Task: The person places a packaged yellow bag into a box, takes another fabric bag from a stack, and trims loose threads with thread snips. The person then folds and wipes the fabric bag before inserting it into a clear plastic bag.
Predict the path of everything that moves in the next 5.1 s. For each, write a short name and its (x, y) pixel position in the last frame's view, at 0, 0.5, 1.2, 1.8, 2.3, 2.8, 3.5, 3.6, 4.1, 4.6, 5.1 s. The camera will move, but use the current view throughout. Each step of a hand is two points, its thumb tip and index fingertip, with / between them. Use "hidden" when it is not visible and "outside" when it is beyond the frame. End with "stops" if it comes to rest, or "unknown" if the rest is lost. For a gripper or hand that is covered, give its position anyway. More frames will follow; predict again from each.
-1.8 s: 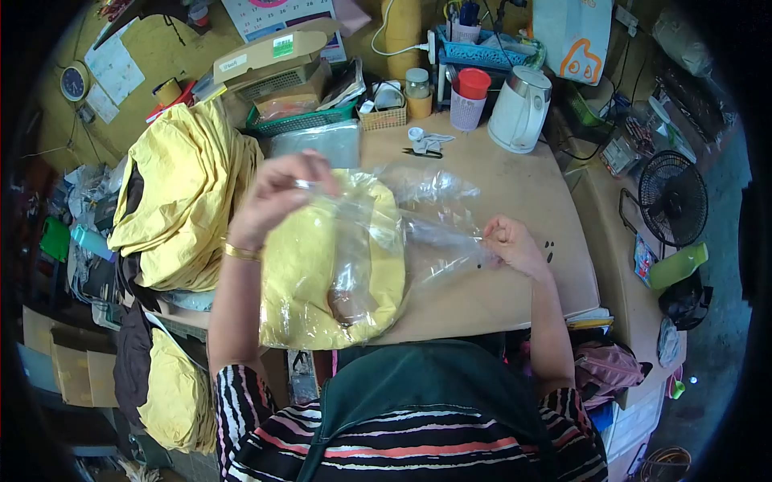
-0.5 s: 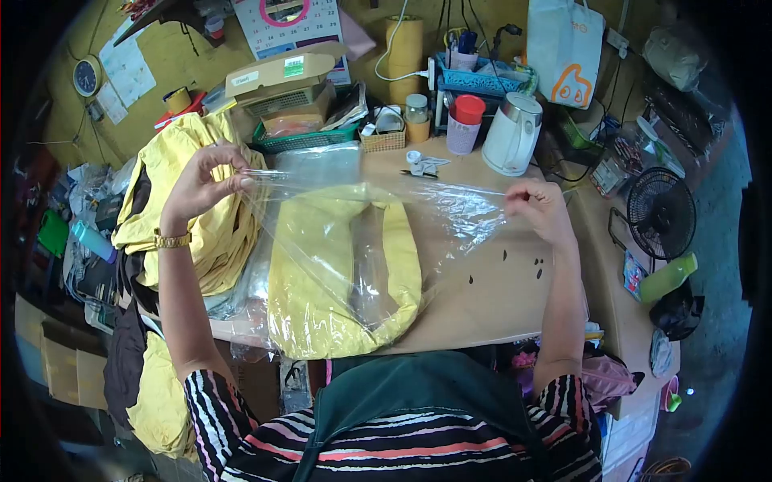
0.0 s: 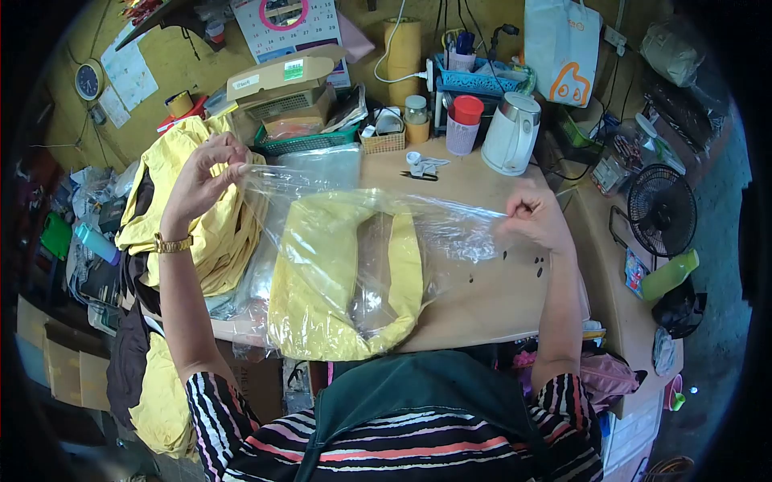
left hand: (254, 175)/(235, 178) (206, 176)/(210, 187) (246, 191)/(229, 192) (195, 164)/(219, 173) (390, 240)/(392, 182) (391, 260)/(395, 243) (394, 256)/(402, 248) (398, 256)/(404, 252) (385, 275)/(379, 275) (408, 262)/(406, 248) (408, 264)/(407, 258)
right hand: (504, 210)/(509, 212) (490, 203)/(489, 202) (529, 191)/(526, 198) (554, 196)/(538, 198) (428, 205)/(429, 203) (428, 206)/(428, 192) (409, 222)/(390, 232) (409, 219)/(390, 231) (420, 241)/(421, 227) (417, 241)/(411, 243) (413, 265)/(417, 260)

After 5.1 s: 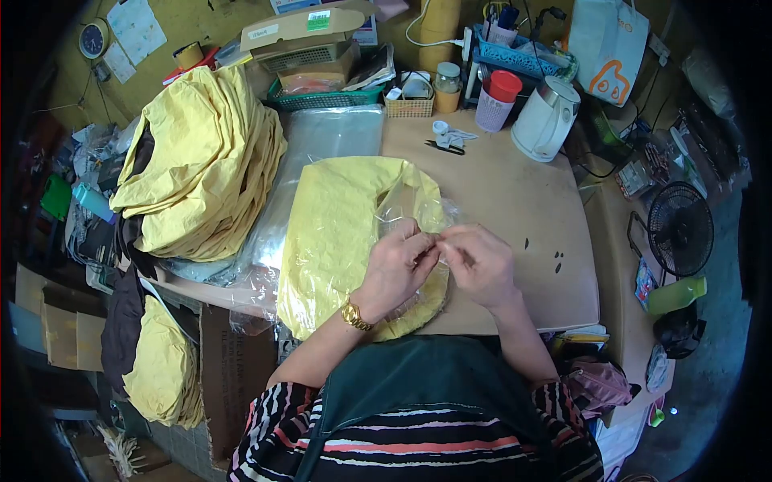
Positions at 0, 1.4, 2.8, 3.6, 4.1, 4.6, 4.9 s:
yellow bag in clear plastic packaging: (357, 243) (360, 242) (426, 239) (452, 242) (444, 239) (444, 244) (441, 246)
left hand: (435, 248)/(435, 241) (440, 256)/(443, 242) (448, 69)/(448, 53) (343, 205)/(343, 207) (337, 258)/(340, 268) (343, 266)/(339, 262) (318, 256)/(322, 260)
right hand: (442, 251)/(447, 246) (451, 240)/(444, 249) (479, 211)/(470, 201) (442, 208)/(450, 183) (446, 202)/(457, 176) unknown

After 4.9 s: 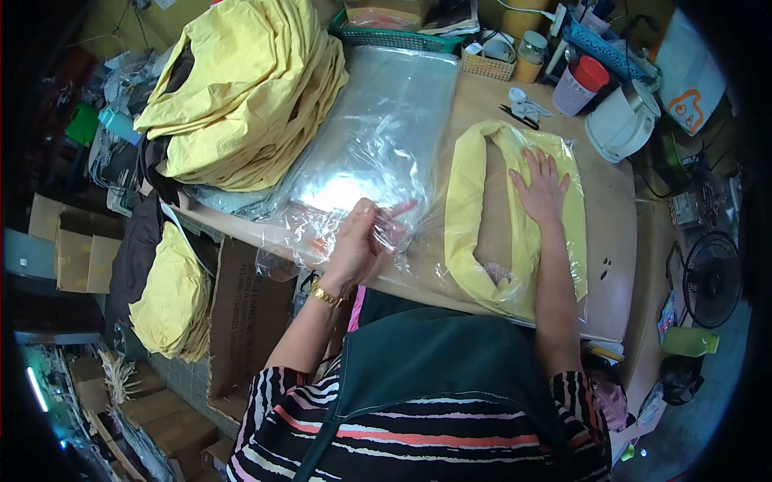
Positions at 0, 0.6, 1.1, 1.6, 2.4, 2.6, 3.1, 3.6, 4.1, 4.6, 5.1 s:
yellow bag in clear plastic packaging: (507, 222) (504, 219) (503, 210) (500, 212) (497, 218) (495, 214) (494, 213) (499, 216) (365, 188) (292, 309) (297, 313)
left hand: (375, 205)/(378, 211) (333, 187)/(330, 167) (390, 186)/(375, 152) (344, 122)/(328, 129) (441, 184)/(442, 142) (426, 161)/(415, 131) (403, 161)/(397, 137) (351, 175)/(329, 165) (237, 285)/(223, 278) (287, 373)/(287, 371) (296, 345)/(294, 342)
right hand: (513, 173)/(529, 151) (512, 174)/(525, 150) (510, 169)/(523, 148) (517, 167)/(530, 142) (513, 145)/(526, 126) (490, 153)/(502, 129) (514, 146)/(522, 124) (559, 232)/(585, 219) (432, 255)/(417, 242) (288, 289)/(289, 289) (297, 308)/(292, 304)

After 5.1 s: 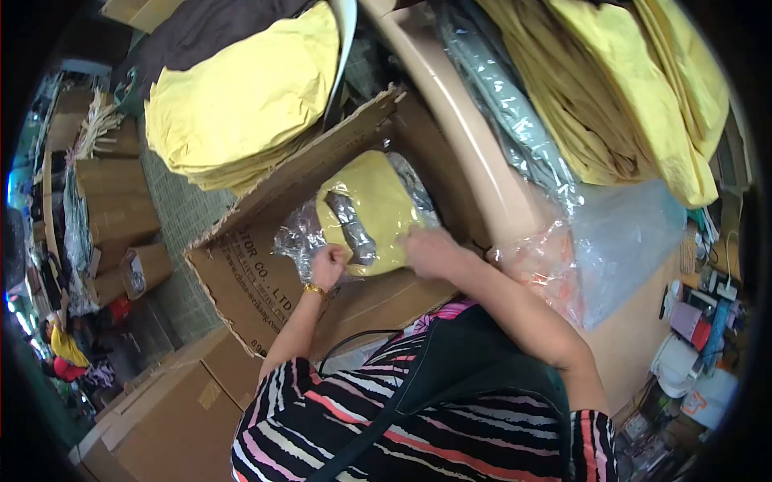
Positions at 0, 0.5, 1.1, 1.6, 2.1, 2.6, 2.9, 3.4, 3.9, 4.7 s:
yellow bag in clear plastic packaging: (362, 217) (403, 250) stops
left hand: (341, 256)/(340, 250) (420, 355)/(431, 339) (407, 355)/(416, 336) (402, 348)/(410, 326) (395, 344)/(401, 321) (384, 342)/(391, 320) (403, 342)/(409, 320) (419, 349)/(423, 330) (579, 322)/(585, 300) (499, 410)/(490, 405)
right hand: (414, 260)/(407, 245) (526, 452)/(526, 452) (497, 447)/(496, 446) (497, 449)/(496, 449) (495, 450)/(495, 449) (492, 466)/(492, 464) (490, 472)/(489, 470) (507, 452)/(509, 450) (562, 475)/(563, 466) (627, 450)/(635, 434)

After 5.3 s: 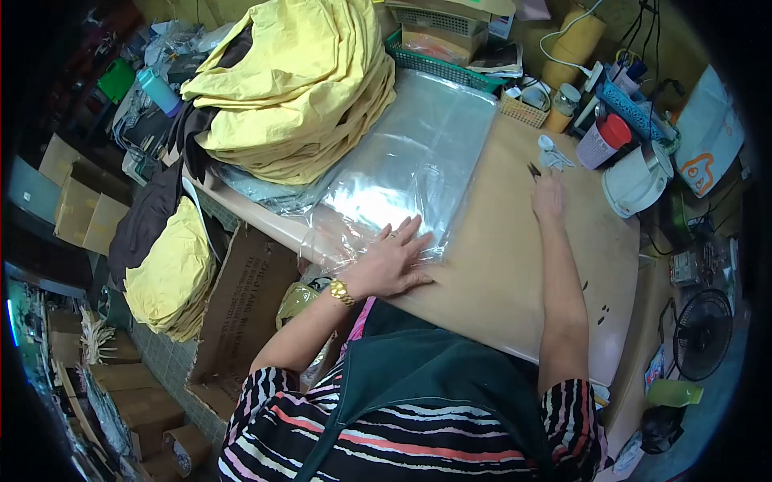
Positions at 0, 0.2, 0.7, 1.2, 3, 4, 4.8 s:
black thread snips: (536, 174) (523, 184) (461, 193) (502, 186) (500, 201) (703, 281) (526, 260)
yellow fabric bag with brown lining: (280, 66) (280, 66) (280, 66) (283, 63) (477, 254) (549, 197) (500, 257)
left hand: (425, 270)/(422, 229) (334, 201)/(338, 183) (176, 428)/(96, 410) (253, 33)/(244, 34) (494, 312)/(503, 279) (396, 166)/(394, 161) (461, 299)/(470, 264)
right hand: (536, 175)/(543, 170) (520, 180)/(516, 181) (442, 199)/(465, 173) (486, 185)/(485, 183) (472, 213)/(473, 205) (683, 267)/(686, 270) (524, 261)/(530, 238)

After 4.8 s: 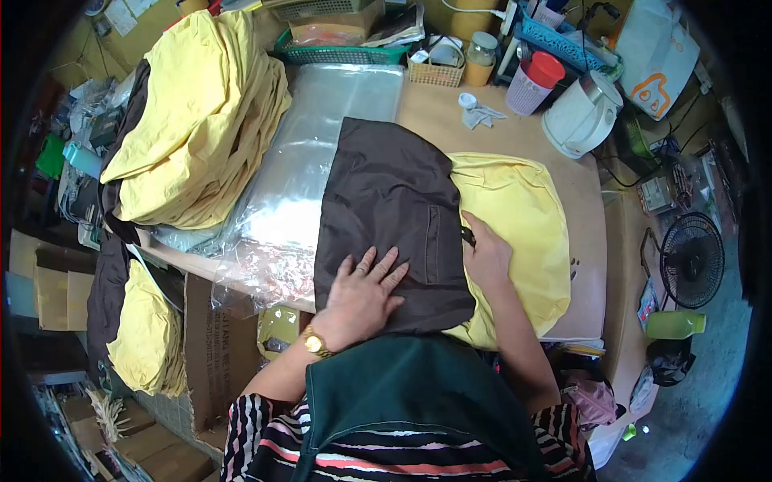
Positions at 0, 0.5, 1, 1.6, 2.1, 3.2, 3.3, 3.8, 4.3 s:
black thread snips: (468, 236) (465, 240) (418, 159) (407, 207) (390, 195) (445, 150) (489, 136) (509, 126) (440, 153)
yellow fabric bag with brown lining: (444, 235) (447, 243) (453, 260) (431, 269) (435, 284) (437, 269) (440, 260) (435, 262) (426, 242)
left hand: (400, 300)/(401, 261) (353, 136)/(351, 133) (386, 199)/(376, 150) (357, 188)/(366, 180) (343, 176)/(360, 193) (373, 181)/(357, 153) (353, 185)/(348, 197) (359, 199)/(342, 164) (314, 239)/(311, 253)
right hand: (465, 238)/(466, 213) (464, 247)/(462, 224) (385, 176)/(396, 167) (392, 216)/(412, 209) (403, 208)/(403, 180) (416, 153)/(431, 168) (447, 132)/(460, 150) (473, 113)/(478, 128) (418, 156)/(435, 134)

